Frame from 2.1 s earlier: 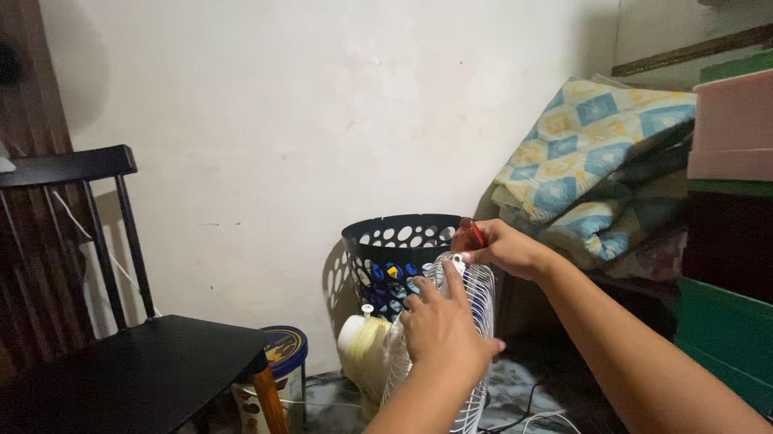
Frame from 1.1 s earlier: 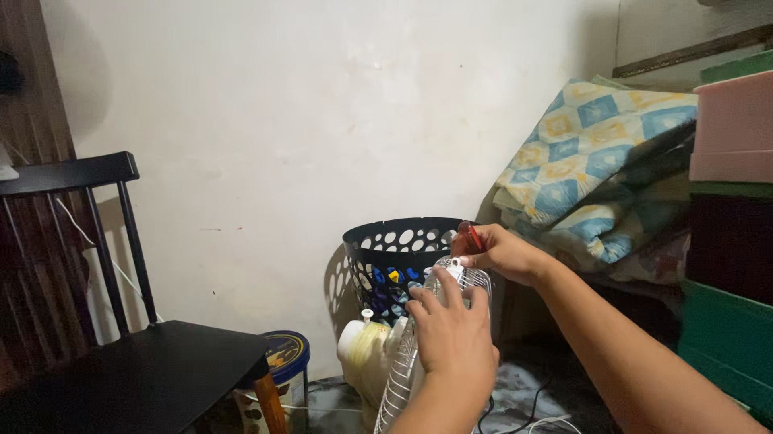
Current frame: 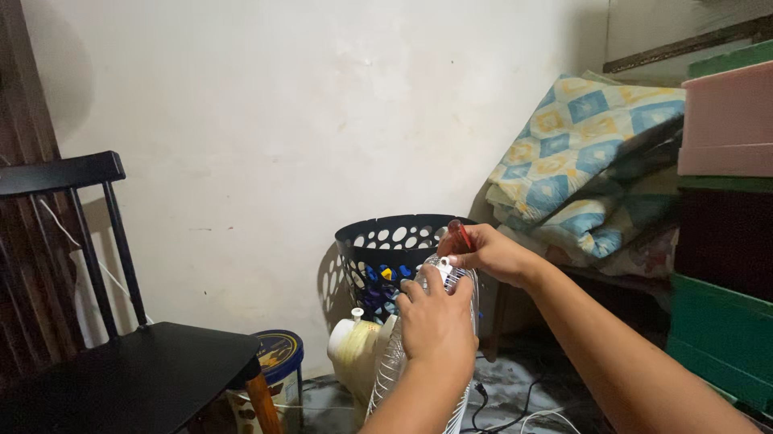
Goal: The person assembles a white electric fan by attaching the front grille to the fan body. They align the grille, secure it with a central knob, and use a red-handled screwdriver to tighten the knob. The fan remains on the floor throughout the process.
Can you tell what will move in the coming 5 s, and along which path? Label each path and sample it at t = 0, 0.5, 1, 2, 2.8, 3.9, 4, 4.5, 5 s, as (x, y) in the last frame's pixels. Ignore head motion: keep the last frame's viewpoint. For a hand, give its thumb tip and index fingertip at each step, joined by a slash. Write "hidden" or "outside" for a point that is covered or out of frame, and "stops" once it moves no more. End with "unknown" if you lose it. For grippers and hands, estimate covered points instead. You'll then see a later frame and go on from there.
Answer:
white wire front fan grille: (429, 362) (427, 361) (436, 366) (435, 358) (438, 368) (455, 378) (462, 380) (501, 424) outside
white plastic grille rim band: (475, 325) (473, 328) (480, 364) (479, 354) (491, 364) (537, 388) (538, 391) outside outside
red-handled screwdriver: (461, 237) (469, 235) (470, 231) (469, 240) (466, 253) (482, 244) (487, 245) (554, 270) (615, 297)
left hand: (458, 325)/(455, 284) (461, 332)/(457, 284) (456, 330)/(454, 285) (457, 338)/(453, 288) (464, 347)/(455, 286) (468, 366)/(460, 305) (469, 371)/(460, 311) (485, 376)/(471, 336) (409, 411)/(447, 378)
right hand: (447, 263)/(442, 258) (450, 260)/(443, 251) (452, 253)/(444, 242) (461, 269)/(443, 250) (459, 270)/(454, 259) (479, 258)/(478, 249) (481, 262)/(479, 255) (540, 296)/(540, 283) (591, 317)/(588, 301)

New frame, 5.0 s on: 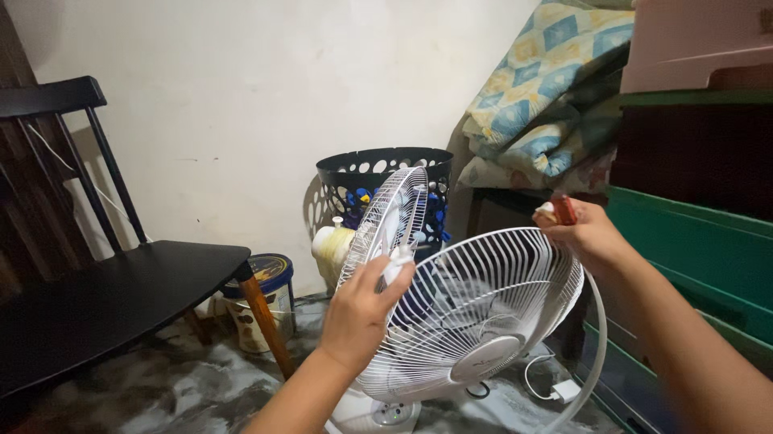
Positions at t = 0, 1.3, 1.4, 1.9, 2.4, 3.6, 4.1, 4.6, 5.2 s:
white wire front fan grille: (465, 319) (450, 354) (450, 363) (451, 378) (449, 403) (441, 408) (438, 412) (434, 412) (431, 419)
white plastic grille rim band: (586, 392) (482, 419) (533, 354) (543, 385) (525, 426) (514, 415) (512, 410) (505, 413) (501, 418)
red-handled screwdriver: (564, 212) (575, 266) (575, 268) (551, 277) (530, 287) (507, 297) (506, 302) (498, 305) (491, 311)
left hand: (378, 297)/(409, 267) (378, 303)/(372, 305) (377, 308)/(372, 312) (373, 321)/(368, 324) (373, 326)/(369, 326) (389, 333)/(377, 334) (386, 334)/(376, 336) stops
right hand: (543, 231)/(541, 218) (553, 278)/(554, 266) (552, 282)/(555, 268) (530, 297)/(530, 280) (514, 311)/(512, 291) (491, 319)/(488, 301) (491, 323)/(487, 305) (485, 325)/(481, 308) (478, 333)/(472, 312)

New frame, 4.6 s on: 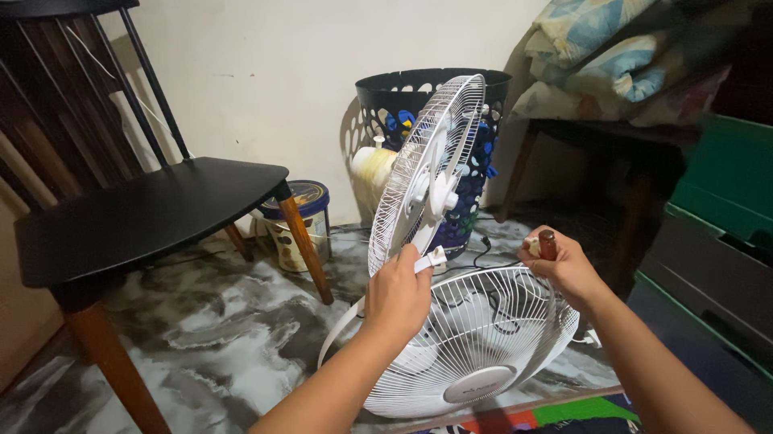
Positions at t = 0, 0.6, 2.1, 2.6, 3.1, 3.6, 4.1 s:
white plastic grille rim band: (543, 350) (539, 354) (526, 356) (525, 349) (545, 359) (555, 363) (550, 365)
red-handled screwdriver: (547, 246) (537, 252) (517, 252) (509, 250) (549, 238) (570, 257) (564, 255)
left hand: (429, 264)/(415, 265) (431, 266)/(418, 269) (453, 266)/(439, 263) (466, 269)/(450, 266) (460, 272)/(448, 265) (457, 263)/(444, 260) (460, 265)/(446, 262)
right hand: (529, 266)/(527, 248) (520, 273)/(516, 252) (503, 273)/(500, 254) (494, 268)/(495, 253) (533, 263)/(530, 244) (559, 284)/(549, 264) (552, 282)/(540, 260)

